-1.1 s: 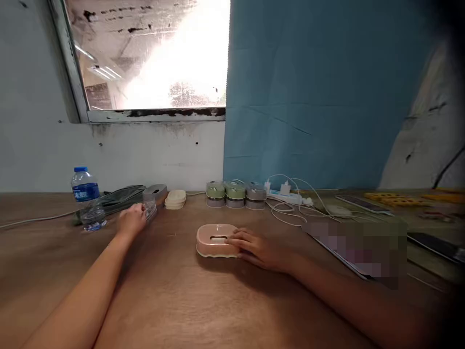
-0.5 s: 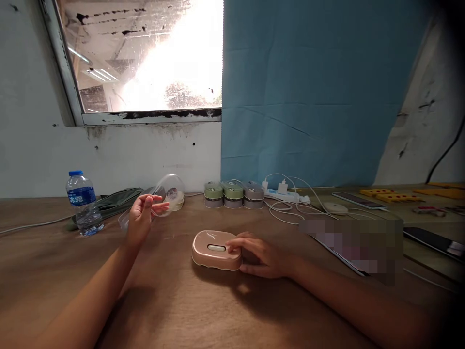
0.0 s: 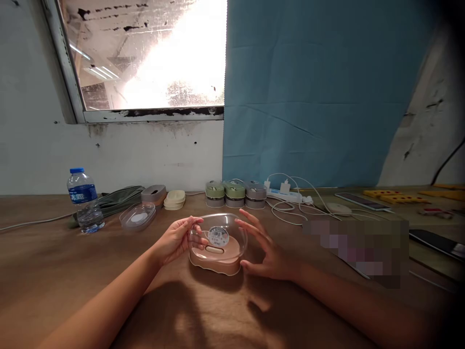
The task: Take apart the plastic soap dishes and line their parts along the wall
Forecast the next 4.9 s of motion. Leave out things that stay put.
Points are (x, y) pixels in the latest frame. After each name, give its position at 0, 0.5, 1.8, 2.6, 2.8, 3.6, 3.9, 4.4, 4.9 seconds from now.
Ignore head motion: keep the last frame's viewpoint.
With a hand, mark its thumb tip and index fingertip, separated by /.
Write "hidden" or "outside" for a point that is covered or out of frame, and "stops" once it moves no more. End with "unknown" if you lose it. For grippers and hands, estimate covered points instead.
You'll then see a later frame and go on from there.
pink soap dish with cream base: (215, 255) (215, 255) (216, 256) (194, 226) (191, 210) (196, 200) stops
clear lid with sticker: (218, 235) (218, 231) (217, 243) (195, 216) (192, 203) (196, 195) stops
cream soap dish base: (174, 196) (174, 196) (174, 196) (174, 196) (174, 196) (169, 197) (167, 191) (221, 255) (230, 251)
left hand: (195, 218)/(203, 221) (194, 215)/(202, 214) (197, 255)/(203, 229) (175, 218)/(169, 213) (169, 217)/(164, 214) (168, 220)/(165, 217) (161, 216)/(159, 213) (164, 202)/(163, 197) unknown
right hand: (243, 261)/(237, 223) (241, 256)/(239, 225) (243, 275)/(233, 244) (206, 233)/(196, 230) (193, 224)/(186, 213) (174, 201)/(175, 197) (175, 201)/(175, 198) (249, 258)/(239, 256) (257, 254)/(244, 253)

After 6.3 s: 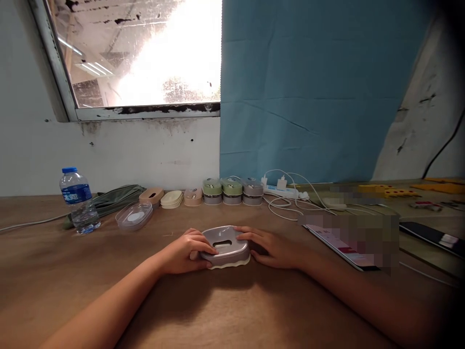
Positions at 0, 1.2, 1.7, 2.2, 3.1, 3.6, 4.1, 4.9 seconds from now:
grey slotted soap dish body: (225, 246) (224, 250) (224, 250) (224, 250) (224, 250) (225, 259) (225, 262) (186, 238)
clear lid with sticker: (134, 215) (141, 214) (139, 213) (201, 202) (223, 240) (225, 247) (224, 249) (186, 227)
left hand: (212, 268)/(224, 257) (139, 216)/(141, 207) (134, 210)/(140, 199) (183, 211)/(177, 203) (204, 230)/(208, 228) (206, 240)/(212, 231) (207, 246)/(212, 234) unknown
right hand: (255, 253)/(237, 243) (255, 253)/(238, 243) (255, 253)/(238, 244) (256, 250)/(239, 226) (258, 255)/(241, 243) (256, 259)/(242, 253) (258, 260)/(241, 259) (192, 256)/(182, 235)

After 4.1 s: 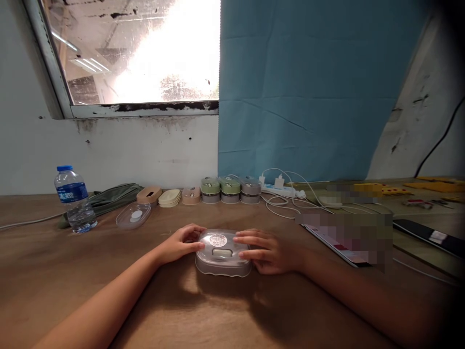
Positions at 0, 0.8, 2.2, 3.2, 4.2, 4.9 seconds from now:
grey slotted soap dish body: (223, 259) (184, 235) (191, 189) stops
clear lid with sticker: (222, 246) (184, 225) (192, 183) stops
cream soap dish base: (170, 197) (170, 197) (162, 191) (236, 250) (234, 263) hidden
pink slotted soap dish body: (149, 195) (149, 195) (149, 195) (155, 191) (228, 246) (227, 249)
right hand: (256, 256)/(239, 255) (190, 253)/(180, 233) (162, 197)/(163, 192) (257, 243)/(250, 248) (261, 239)/(249, 232) (258, 257)/(239, 249)

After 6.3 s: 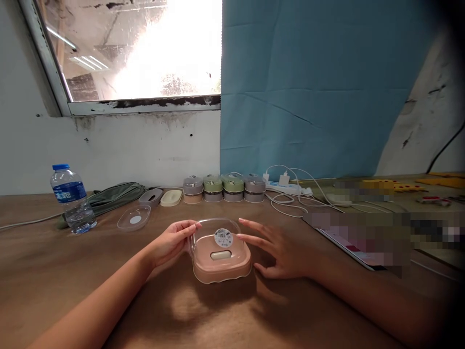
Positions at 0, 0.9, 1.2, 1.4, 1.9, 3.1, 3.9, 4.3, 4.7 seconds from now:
pink slotted soap dish body: (222, 260) (222, 260) (220, 267) (222, 266) (222, 257) (224, 250) (237, 248) (245, 220) (246, 224)
clear lid with sticker: (218, 239) (218, 250) (219, 253) (220, 251) (222, 243) (223, 237) (238, 236) (248, 209) (249, 213)
cream soap dish base: (171, 198) (171, 198) (171, 198) (171, 198) (171, 198) (173, 201) (182, 208) (199, 216) (231, 245)
left hand: (197, 226)/(201, 228) (199, 242)/(205, 234) (194, 287)/(211, 228) (197, 291)/(212, 230) (199, 278)/(212, 232) (174, 213)/(173, 203) (181, 222)/(182, 220) (195, 231)/(197, 229) (221, 262)/(224, 241)
right hand: (258, 261)/(238, 236) (257, 262)/(234, 247) (258, 261)/(235, 240) (258, 261)/(237, 233) (258, 261)/(236, 233) (258, 256)/(238, 233) (258, 265)/(255, 234) (259, 236)/(268, 215) (267, 237)/(268, 215)

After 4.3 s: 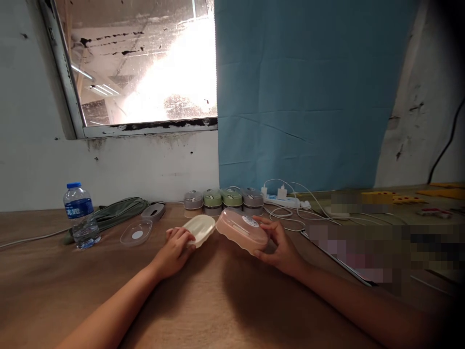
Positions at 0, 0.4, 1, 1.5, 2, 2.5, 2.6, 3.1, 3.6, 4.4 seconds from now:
pink slotted soap dish body: (240, 235) (241, 238) (235, 279) (182, 222) (165, 227) (168, 222) (169, 222) (174, 212) stops
clear lid with sticker: (243, 223) (243, 227) (235, 265) (181, 214) (165, 221) (167, 215) (168, 215) (174, 206) stops
cream soap dish base: (198, 231) (228, 260) stops
grey slotted soap dish body: (153, 211) (153, 211) (153, 211) (153, 211) (153, 211) (153, 211) (153, 211) (153, 211) (155, 210) (143, 203)
left hand: (193, 245)/(195, 243) (218, 276)/(220, 256) (209, 300)/(220, 252) (185, 235)/(177, 215) (172, 235)/(161, 222) (168, 233)/(169, 220) (170, 231)/(169, 218) (181, 223)/(171, 209) (166, 220)/(163, 209) (154, 210)/(150, 210)
right hand: (254, 250)/(262, 229) (261, 251)/(262, 229) (263, 298)/(252, 256) (255, 253)/(247, 234) (257, 256)/(246, 240) (258, 264)/(245, 249) (258, 265)/(244, 250) (257, 268)/(243, 255) (257, 269)/(241, 260) (255, 268)/(237, 254)

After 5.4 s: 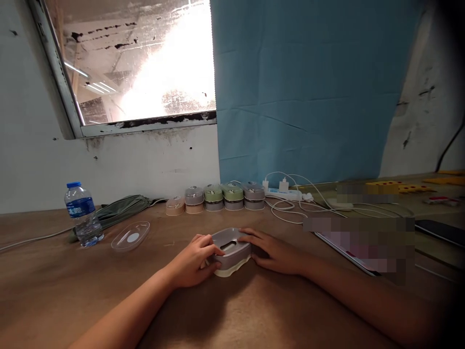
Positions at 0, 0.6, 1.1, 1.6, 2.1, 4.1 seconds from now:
grey slotted soap dish body: (229, 249) (227, 253) (227, 254) (227, 254) (227, 254) (150, 223)
clear lid with sticker: (131, 237) (127, 240) (169, 219) (222, 235) (225, 244) (147, 217)
left hand: (220, 268)/(226, 259) (145, 236)/(147, 228) (174, 226)/(170, 216) (204, 229)/(203, 226) (209, 240)/(210, 237) (154, 224)/(137, 221)
right hand: (258, 258)/(238, 241) (257, 257)/(239, 244) (256, 256)/(238, 239) (256, 257)/(245, 220) (256, 257)/(239, 230) unknown

